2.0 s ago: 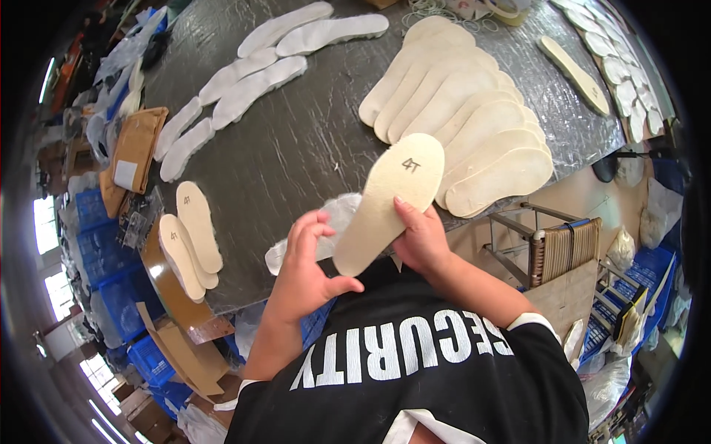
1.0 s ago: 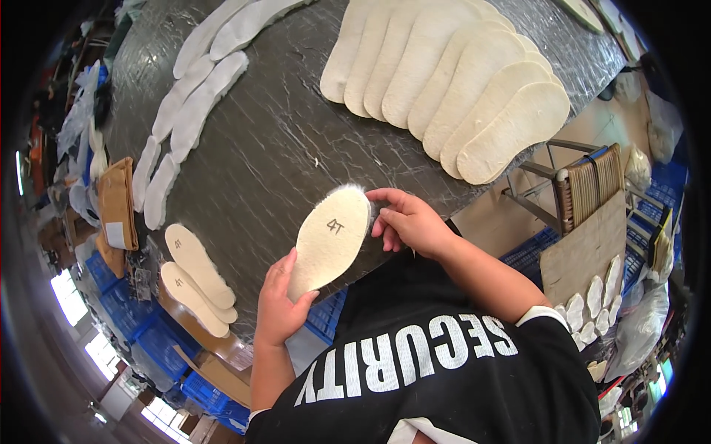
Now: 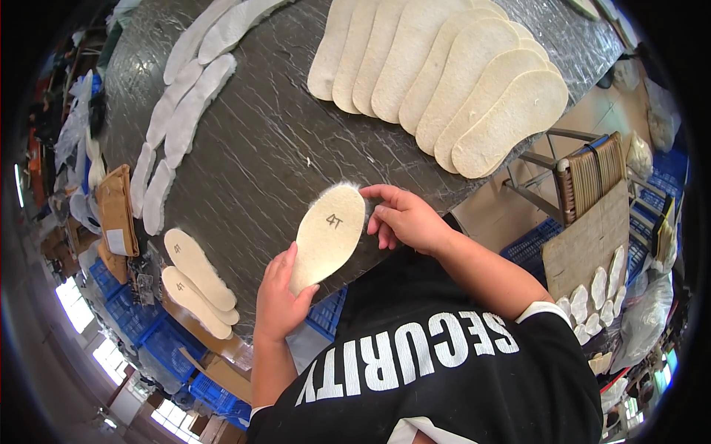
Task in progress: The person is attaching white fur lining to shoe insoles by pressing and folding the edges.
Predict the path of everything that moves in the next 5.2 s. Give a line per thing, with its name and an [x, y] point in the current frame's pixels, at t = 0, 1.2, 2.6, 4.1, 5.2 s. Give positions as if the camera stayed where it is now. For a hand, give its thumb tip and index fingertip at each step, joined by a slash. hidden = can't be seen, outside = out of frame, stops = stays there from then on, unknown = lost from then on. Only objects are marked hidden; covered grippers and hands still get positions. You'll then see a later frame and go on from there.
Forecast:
cream insole marked 47: [327, 240] [331, 255] [320, 248] [319, 249] [304, 223]
white fur lining: [343, 184] [306, 240] [288, 248] [295, 243] [300, 240]
left hand: [310, 292]/[292, 245] [302, 287]/[289, 271] [295, 267]/[298, 265] [303, 276]/[285, 273] [311, 265]/[282, 242]
right hand: [375, 213]/[359, 197] [381, 256]/[334, 215] [313, 247]/[306, 245] [344, 235]/[324, 217] [338, 215]/[311, 204]

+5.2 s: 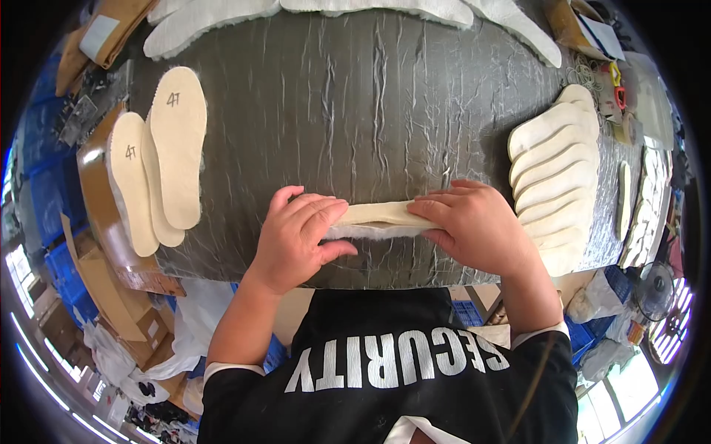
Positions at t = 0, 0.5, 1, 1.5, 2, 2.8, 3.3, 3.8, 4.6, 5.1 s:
cream insole marked 47: [389, 213] [376, 204] [374, 210] [384, 217] [378, 287] [376, 268] [370, 258] [357, 249] [364, 262] [363, 267]
white fur lining: [387, 232] [364, 217] [364, 226] [370, 234] [375, 302] [382, 289] [377, 286] [372, 289] [357, 279] [358, 282]
left hand: [353, 254]/[342, 208] [352, 228]/[344, 207] [350, 239]/[341, 205] [329, 232]/[328, 216] [338, 263]/[332, 263] [340, 268]/[349, 268] [337, 263]/[334, 259] [340, 244]/[336, 238] [340, 267]/[343, 256] [350, 270]/[346, 261]
right hand: [431, 236]/[417, 206] [385, 219]/[403, 207] [393, 228]/[398, 218] [397, 234]/[403, 227] [387, 295]/[394, 275] [351, 251]/[352, 257] [355, 231]/[356, 239] [348, 268]/[334, 236] [360, 288]/[348, 250] [362, 288]/[351, 260]

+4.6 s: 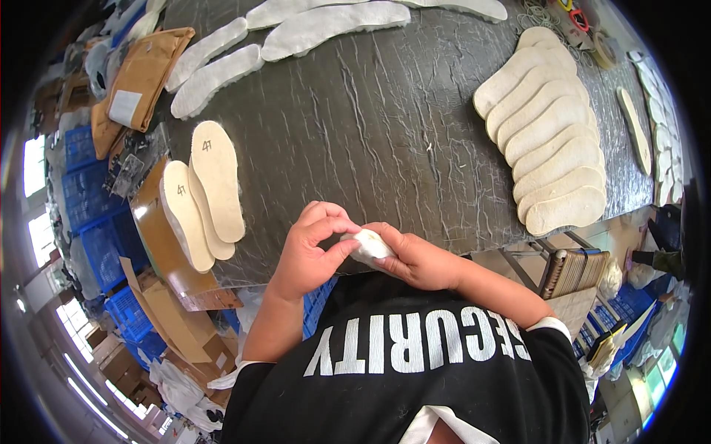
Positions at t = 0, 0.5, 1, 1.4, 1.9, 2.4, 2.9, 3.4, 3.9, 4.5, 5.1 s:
cream insole marked 47: [373, 239] [372, 242] [398, 234] [401, 219] [387, 221] [391, 217] [391, 227] [396, 246] [426, 221] [406, 214] [617, 137]
white fur lining: [370, 254] [370, 256] [367, 240] [379, 192] [373, 198] [382, 200] [388, 213] [396, 219] [435, 201] [395, 189] [617, 140]
left hand: [353, 245]/[352, 235] [361, 246]/[355, 238] [366, 262]/[355, 227] [382, 237]/[363, 217] [325, 213]/[321, 202] [336, 195]/[341, 190] [363, 231]/[360, 219] [384, 238]/[380, 223] [338, 193]/[340, 187] [348, 198]/[344, 194] [426, 180]/[425, 178]
right hand: [375, 262]/[359, 232] [375, 261]/[364, 240] [388, 268]/[385, 225] [382, 254]/[389, 215] [400, 224]/[410, 214] [403, 221]/[410, 209] [402, 234]/[404, 207] [401, 237]/[411, 222] [386, 248]/[371, 207] [405, 227]/[409, 193] [626, 139]/[633, 127]

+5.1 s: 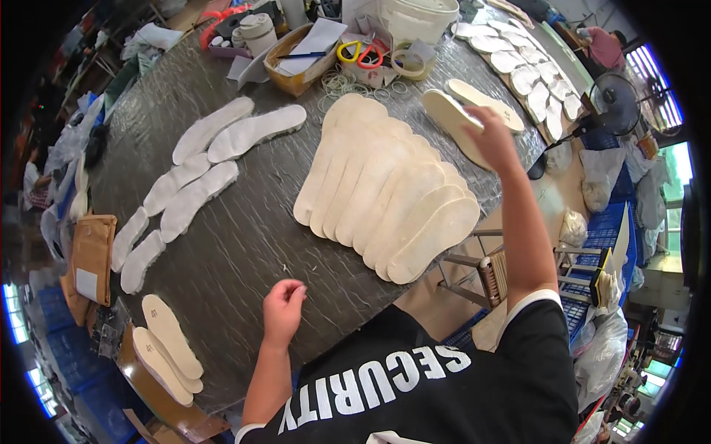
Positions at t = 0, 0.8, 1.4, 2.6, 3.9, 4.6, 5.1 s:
white fur lining: [453, 135] [473, 134] [473, 134] hidden hidden hidden hidden
cream insole marked 47: [434, 240] [450, 285] [308, 325] [303, 358] [281, 314] stops
white fur lining: [198, 198] [198, 198] [195, 200] [263, 282] [304, 289] [308, 299] [309, 301]
left hand: [301, 288]/[301, 286] [391, 239]/[393, 239] [231, 201]/[224, 197] [262, 312]/[261, 300] [288, 346]/[265, 317] unknown
right hand: [460, 126]/[462, 108] [482, 276]/[487, 271] [314, 300]/[309, 296] [345, 346]/[332, 346] [320, 283]/[310, 277] [318, 287]/[306, 279] [318, 286]/[304, 280]

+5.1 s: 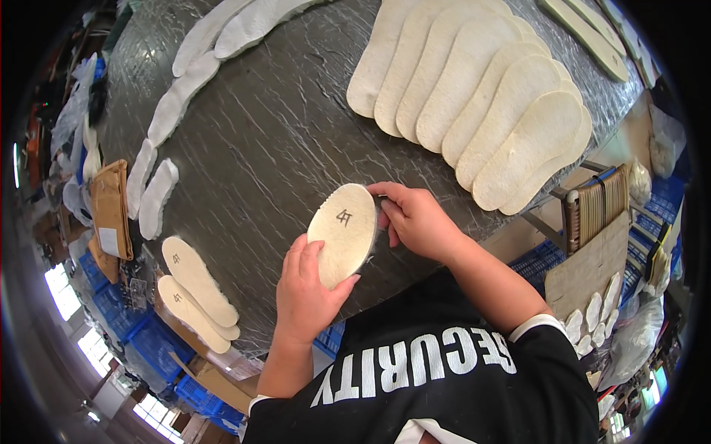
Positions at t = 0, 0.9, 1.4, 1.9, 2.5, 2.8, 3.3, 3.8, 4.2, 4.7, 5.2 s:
cream insole marked 47: [339, 239] [341, 240] [341, 264] [336, 260] [336, 258] [340, 258] [332, 276] [344, 255] [353, 249] [325, 258] [332, 256]
white fur lining: [373, 231] [284, 294] [320, 251] [318, 247] [316, 248] [311, 256] [329, 261] [308, 262] [303, 270] [298, 263] [301, 258]
left hand: [350, 280]/[319, 243] [357, 281]/[328, 242] [316, 292]/[300, 276] [305, 275]/[298, 275] [302, 268]/[300, 270] [298, 271]/[300, 266] [296, 281]/[292, 273] [298, 289]/[294, 284] [297, 290]/[294, 285] [291, 290]/[293, 280] [296, 276]/[270, 266]
right hand: [386, 207]/[367, 197] [380, 259]/[336, 211] [395, 269]/[340, 219] [391, 280]/[343, 211] [376, 287]/[343, 213] [346, 299]/[302, 262] [334, 288]/[319, 280] [321, 280]/[305, 270] [315, 292]/[296, 285] [305, 278]/[294, 268] [313, 283]/[298, 266]

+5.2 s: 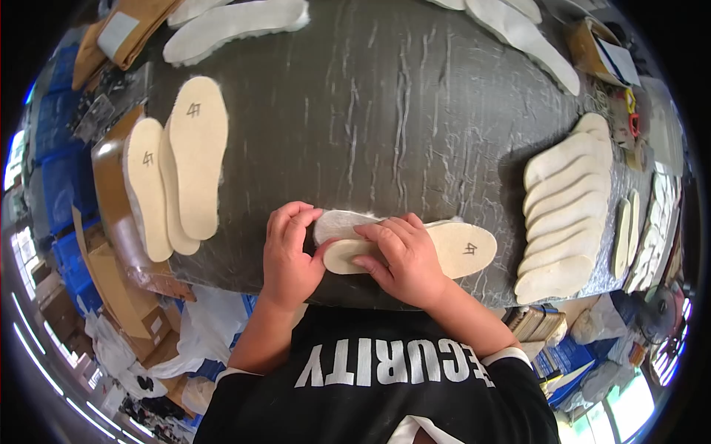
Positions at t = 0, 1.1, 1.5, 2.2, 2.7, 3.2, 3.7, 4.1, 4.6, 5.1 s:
cream insole marked 47: [409, 253] [400, 267] [399, 280] [396, 292] [395, 272] [401, 255] [398, 250] [399, 252] [397, 248] [393, 243]
white fur lining: [353, 225] [386, 236] [392, 246] [387, 254] [390, 237] [391, 226] [383, 220] [376, 213] [379, 209] [365, 200]
left hand: [328, 236]/[312, 208] [322, 244]/[317, 221] [314, 251]/[334, 231] [299, 248]/[304, 240] [341, 275]/[329, 258] [326, 229]/[324, 225] [329, 223]/[323, 222] [338, 231]/[331, 225] [333, 230]/[331, 206] [333, 217]/[329, 205]
right hand: [358, 260]/[365, 238] [417, 260]/[420, 246] [418, 284]/[419, 273] [405, 299]/[405, 294] [416, 278]/[433, 247] [447, 247]/[459, 232] [450, 245]/[448, 232] [411, 248]/[417, 233] [415, 243]/[426, 238] [415, 239]/[428, 227]

